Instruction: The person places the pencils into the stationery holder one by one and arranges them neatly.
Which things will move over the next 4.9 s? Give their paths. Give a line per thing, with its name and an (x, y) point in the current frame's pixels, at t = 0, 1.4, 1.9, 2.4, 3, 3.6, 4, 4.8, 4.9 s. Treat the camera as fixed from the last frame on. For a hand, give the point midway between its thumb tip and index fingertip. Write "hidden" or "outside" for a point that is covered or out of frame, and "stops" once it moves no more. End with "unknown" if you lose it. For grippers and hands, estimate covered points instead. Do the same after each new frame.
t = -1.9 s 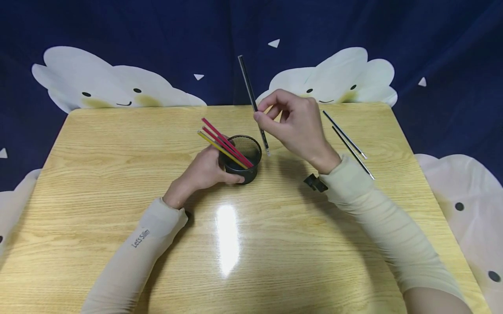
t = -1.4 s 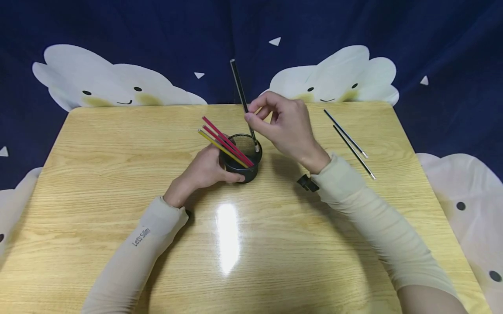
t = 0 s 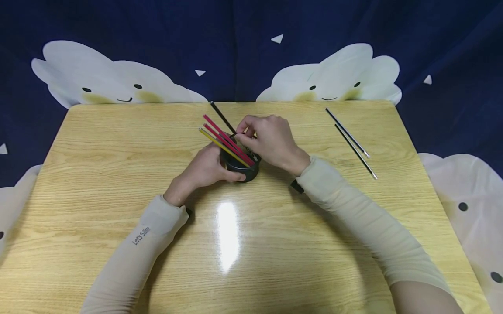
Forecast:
black pencil: (355, 151) (355, 151) (355, 151) (355, 151) (355, 151) (357, 152) (355, 150) (354, 142) (351, 141)
right hand: (240, 135) (240, 138) (275, 128) (319, 130) (349, 136) (352, 141) (351, 140) (350, 128) (348, 128)

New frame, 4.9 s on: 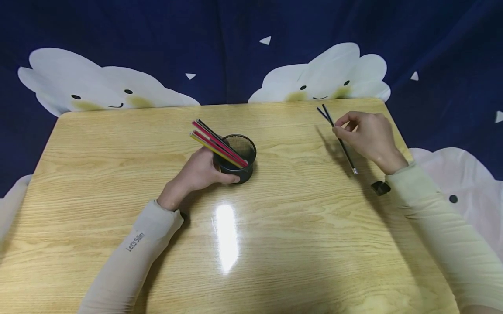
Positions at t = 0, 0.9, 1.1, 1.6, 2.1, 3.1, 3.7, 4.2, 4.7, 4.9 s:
black pencil: (340, 139) (316, 127) (311, 125) (296, 122) (274, 117) (237, 110) (230, 131) (227, 143) (220, 148) (218, 152)
right hand: (338, 126) (317, 117) (313, 114) (297, 112) (276, 109) (241, 107) (232, 128) (230, 143) (224, 149) (222, 150)

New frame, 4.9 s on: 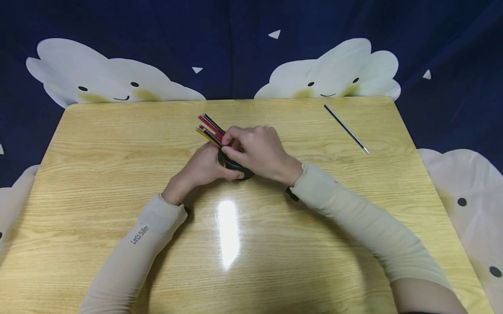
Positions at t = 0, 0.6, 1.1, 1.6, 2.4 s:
right hand: (228, 146) (227, 147) (244, 132) (279, 121) (322, 111)

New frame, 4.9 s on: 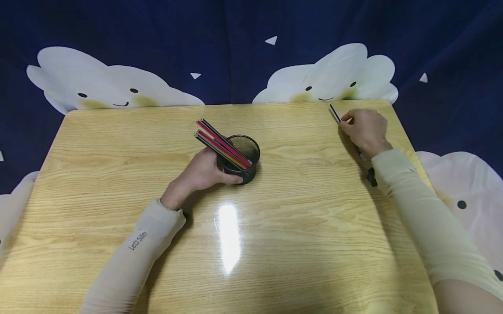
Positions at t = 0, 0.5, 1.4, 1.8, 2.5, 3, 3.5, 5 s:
blue pencil: (347, 131) (340, 130) (320, 128) (310, 129) (277, 124) (253, 114) (237, 106) (229, 137)
right hand: (344, 122) (338, 118) (317, 116) (307, 117) (276, 114) (256, 107) (241, 102) (230, 132)

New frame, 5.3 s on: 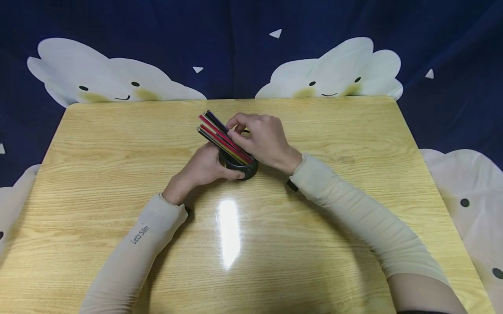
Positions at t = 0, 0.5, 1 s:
right hand: (232, 130) (233, 130) (261, 123)

